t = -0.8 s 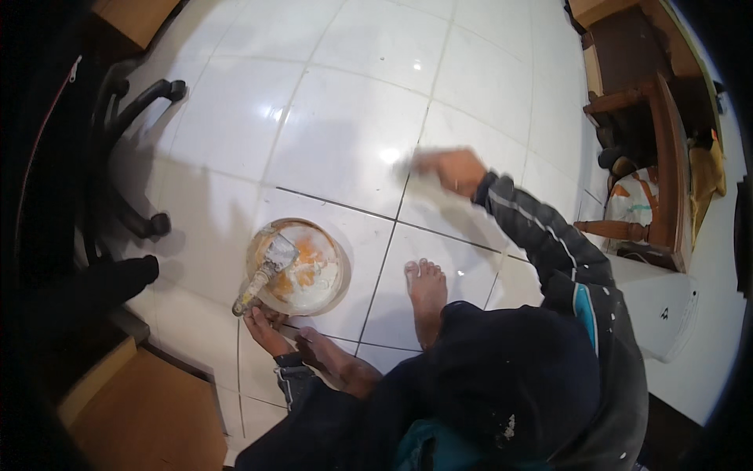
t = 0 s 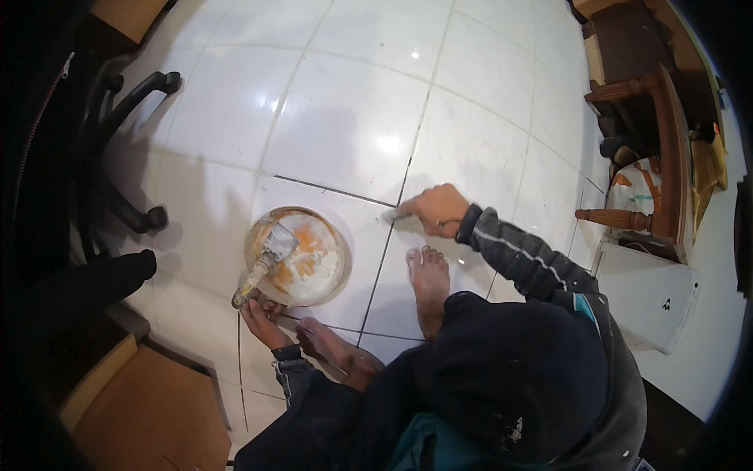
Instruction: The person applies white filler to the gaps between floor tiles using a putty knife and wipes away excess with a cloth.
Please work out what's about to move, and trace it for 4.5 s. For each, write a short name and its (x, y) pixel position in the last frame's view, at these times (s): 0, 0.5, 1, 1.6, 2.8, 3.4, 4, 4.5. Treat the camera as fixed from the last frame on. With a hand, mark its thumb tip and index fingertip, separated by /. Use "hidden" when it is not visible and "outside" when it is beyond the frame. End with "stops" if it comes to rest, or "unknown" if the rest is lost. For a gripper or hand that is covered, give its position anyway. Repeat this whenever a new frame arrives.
small flat gray scraper: (394, 214) (427, 133) (440, 101) (408, 198) (430, 172) (420, 125) (434, 90) (395, 190)
left hand: (250, 302)/(250, 294) (249, 311)/(245, 303) (249, 312)/(246, 302) (251, 304)/(250, 295) (250, 302)/(248, 294) (252, 302)/(247, 294) (261, 301)/(253, 293) (276, 297)/(262, 285)
right hand: (426, 211)/(402, 204) (454, 131)/(438, 124) (462, 101)/(447, 95) (434, 198)/(421, 191) (441, 162)/(427, 160) (447, 130)/(427, 121) (449, 100)/(437, 90) (421, 201)/(398, 194)

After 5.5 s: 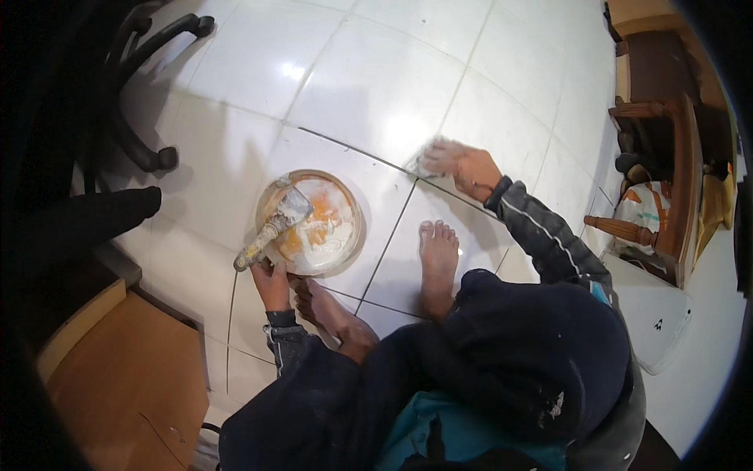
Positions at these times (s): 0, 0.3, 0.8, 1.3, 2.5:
putty knife with yellow handle: (275, 226) (275, 233) (277, 237) (277, 241) (275, 244)
small flat gray scraper: (424, 162) (447, 170) (422, 160) (457, 109) (447, 125)
left hand: (278, 261)/(262, 244) (262, 249)/(266, 242) (265, 243)/(272, 234) (265, 245)/(269, 236) (263, 249)/(256, 235)
right hand: (453, 173)/(427, 166) (463, 177)/(442, 173) (447, 172)/(424, 156) (482, 126)/(463, 112) (467, 140)/(448, 123)

